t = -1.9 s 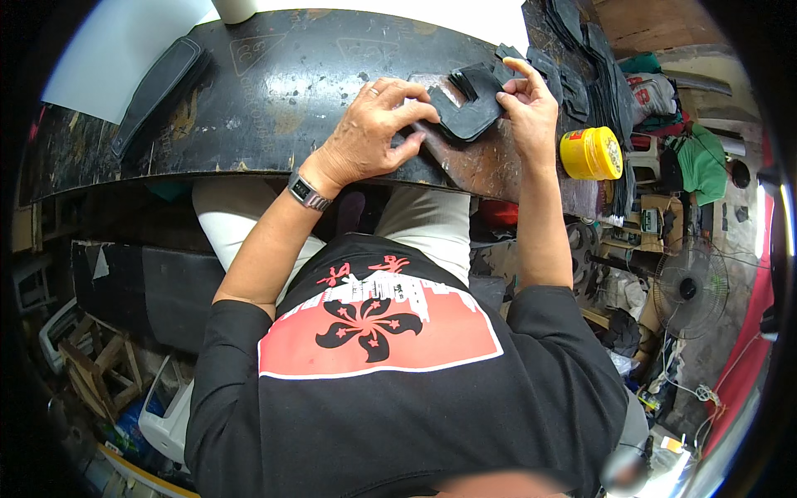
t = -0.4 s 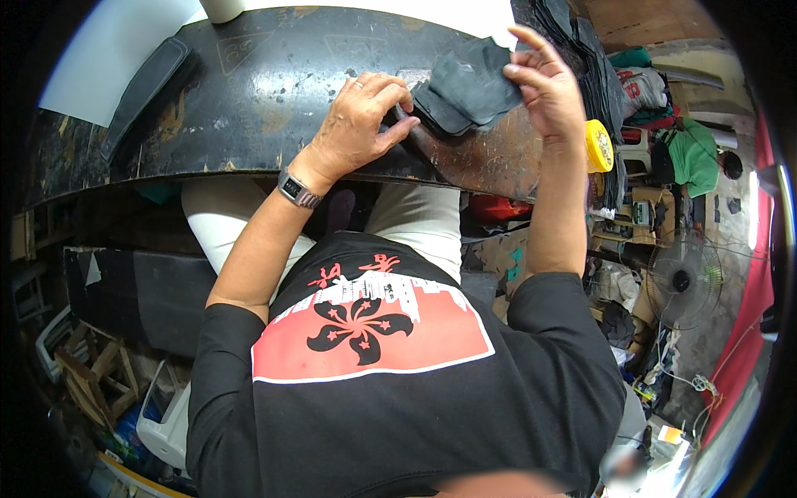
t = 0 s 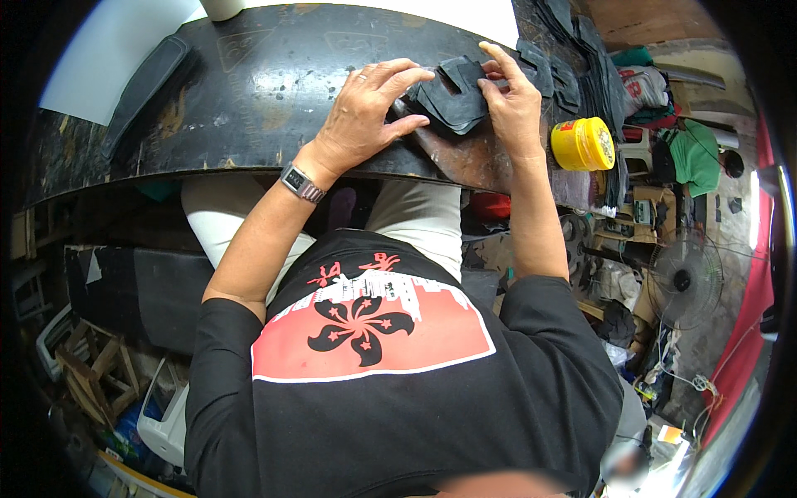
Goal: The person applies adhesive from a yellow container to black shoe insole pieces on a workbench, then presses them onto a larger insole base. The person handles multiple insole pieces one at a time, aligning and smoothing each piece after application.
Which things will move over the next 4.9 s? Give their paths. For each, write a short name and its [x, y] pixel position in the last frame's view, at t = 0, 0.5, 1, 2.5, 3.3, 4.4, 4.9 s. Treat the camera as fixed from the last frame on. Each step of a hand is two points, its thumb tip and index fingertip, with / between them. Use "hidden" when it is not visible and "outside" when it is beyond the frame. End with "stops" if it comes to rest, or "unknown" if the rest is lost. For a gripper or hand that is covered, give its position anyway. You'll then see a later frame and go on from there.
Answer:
black U-shaped leather piece: [536, 65] [536, 65] [536, 65] [517, 64] [521, 35] [481, 93] [462, 91]
left hand: [424, 114]/[424, 84] [427, 119]/[428, 87] [420, 116]/[429, 87] [498, 42]/[494, 18] [510, 21]/[502, 11] [446, 96]/[447, 64] [445, 112]/[452, 62]
right hand: [480, 81]/[483, 46] [537, 55]/[544, 29] [540, 61]/[530, 24] [524, 55]/[524, 27] [533, 64]/[548, 42] [509, 82]/[522, 33] [473, 89]/[498, 50]

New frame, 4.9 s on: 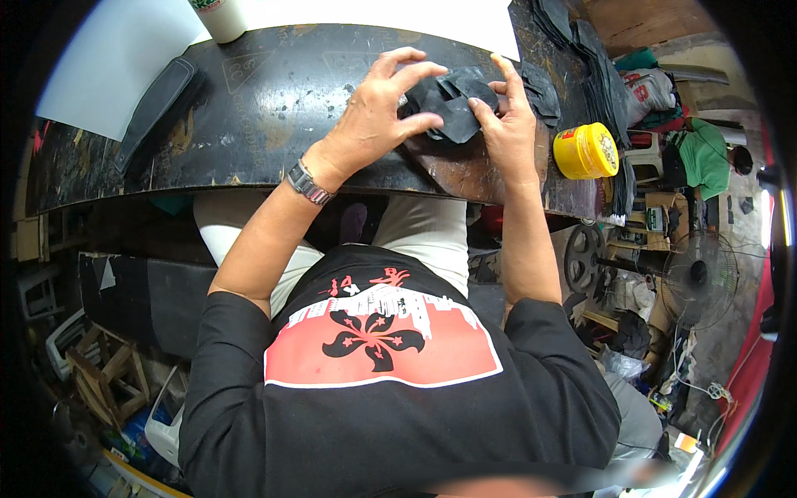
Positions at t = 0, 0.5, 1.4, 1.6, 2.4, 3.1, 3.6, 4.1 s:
black U-shaped leather piece: [453, 105] [470, 122] [460, 104] [462, 110] [462, 114] [462, 114] [462, 114] [454, 117]
left hand: [440, 127]/[444, 76] [423, 133]/[450, 99] [433, 170]/[448, 130] [437, 159]/[442, 133] [450, 109]/[440, 75] [456, 150]/[436, 89] [455, 165]/[443, 92] [430, 144]/[437, 69]
right hand: [470, 102]/[492, 61] [488, 123]/[506, 79] [474, 100]/[488, 66] [504, 84]/[518, 67] [563, 116]/[551, 88] [551, 100]/[533, 67] [546, 87]/[531, 54] [481, 87]/[474, 62]

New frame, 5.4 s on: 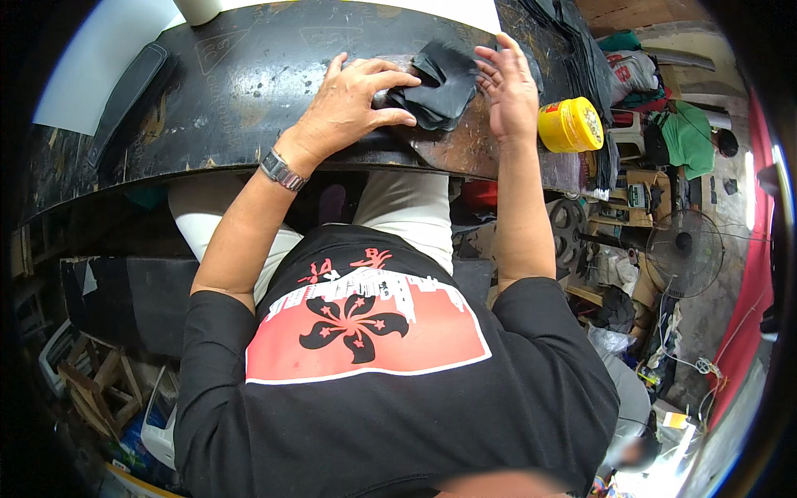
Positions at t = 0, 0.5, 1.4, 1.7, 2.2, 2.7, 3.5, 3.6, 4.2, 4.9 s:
small bunch of black U-shaped pieces: [530, 70] [530, 70] [530, 70] [500, 48] [512, 34] [304, 117] [294, 130] [298, 130] [299, 134] [311, 165]
left hand: [410, 118]/[414, 79] [412, 119]/[416, 67] [418, 127]/[430, 90] [411, 112]/[415, 80] [424, 125]/[415, 68] [271, 124]/[295, 102] [253, 132]/[288, 115] [258, 134]/[294, 116] [250, 121]/[282, 114] [227, 145]/[267, 126]
right hand: [507, 50]/[498, 35] [465, 75]/[462, 34] [525, 48]/[540, 31] [521, 53]/[545, 35] [534, 42]/[568, 17] [319, 102]/[324, 29] [303, 118]/[315, 47] [305, 115]/[323, 43] [306, 126]/[309, 60] [358, 91]/[369, 27]

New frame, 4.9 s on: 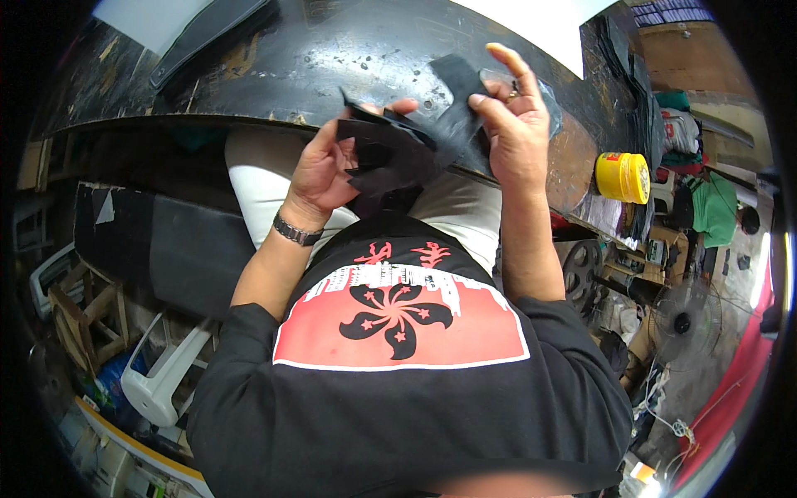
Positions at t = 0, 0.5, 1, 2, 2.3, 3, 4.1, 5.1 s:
small bunch of black U-shaped pieces: [390, 156] [399, 141] [436, 135] [423, 136] [420, 138] [429, 172] [403, 109] [383, 87]
black U-shaped leather piece: [458, 112] [533, 119] [545, 112] stops
left hand: [328, 111]/[378, 106] [336, 114]/[363, 118] [392, 100]/[427, 105] [386, 99]/[407, 106] [384, 98]/[406, 104] [427, 161]/[413, 94] [384, 91]/[393, 81] [424, 76]/[423, 35]
right hand: [471, 102]/[494, 46] [557, 104]/[570, 72] [516, 115]/[544, 70] [462, 134]/[455, 88] [458, 133]/[477, 73] [459, 144]/[454, 89] [594, 127]/[624, 97] [588, 128]/[604, 94]

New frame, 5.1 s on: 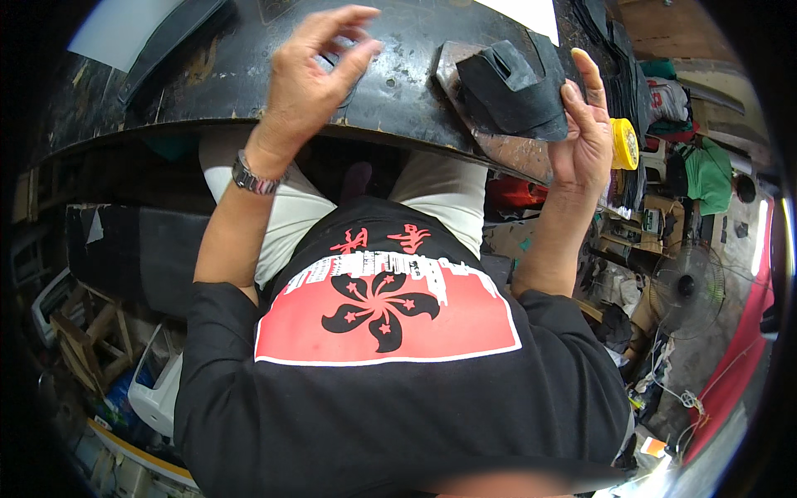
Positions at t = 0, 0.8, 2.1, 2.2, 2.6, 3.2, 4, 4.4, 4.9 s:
black U-shaped leather piece: [523, 105] [449, 100] [498, 80] [499, 81] [491, 83] [497, 76] hidden hidden hidden
black notched leather piece: hidden [406, 94] [398, 127] [398, 126] [403, 130] [431, 108] [502, 82] stops
left hand: [380, 54]/[375, 13] [408, 121]/[417, 109] [383, 138]/[392, 111] [381, 136]/[390, 108] [383, 137]/[392, 109] [405, 115]/[421, 76] [481, 148]/[482, 135] [461, 107]/[498, 68] [460, 99]/[497, 76]
right hand: [563, 91]/[578, 56] [426, 144]/[454, 60] [503, 105]/[525, 75] [506, 104]/[538, 70] [469, 99]/[496, 46] [512, 89]/[523, 49] [528, 76]/[535, 23] [533, 73]/[555, 37] [526, 100]/[548, 66]

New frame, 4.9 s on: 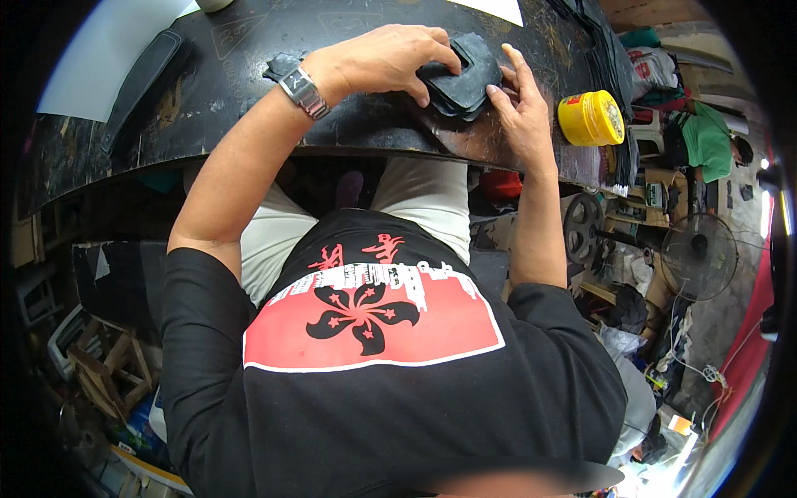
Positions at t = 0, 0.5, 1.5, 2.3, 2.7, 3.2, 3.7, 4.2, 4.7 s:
stack of black U-shaped pieces: [462, 83] [462, 83] [462, 83] [458, 78] [459, 86] [463, 93] [463, 93] [486, 90] hidden
small bunch of black U-shaped pieces: [281, 66] [294, 95] [416, 65] [456, 73] hidden hidden hidden hidden hidden
black notched leather piece: [464, 76] [446, 70] hidden hidden hidden hidden hidden hidden hidden
left hand: [421, 98]/[456, 68] [296, 86]/[281, 61] [346, 94]/[329, 39] [420, 115]/[415, 60] [414, 127]/[417, 82] [416, 133]/[419, 83] [418, 132]/[422, 83] [410, 129]/[410, 80] [405, 131]/[411, 109]
right hand: [491, 87]/[509, 48] [462, 87]/[475, 37] [458, 68]/[483, 3] [490, 61]/[508, 43] [481, 59]/[493, 40] [491, 56]/[491, 45] [480, 61]/[482, 41] [508, 76]/[504, 28] [601, 64]/[561, 21]

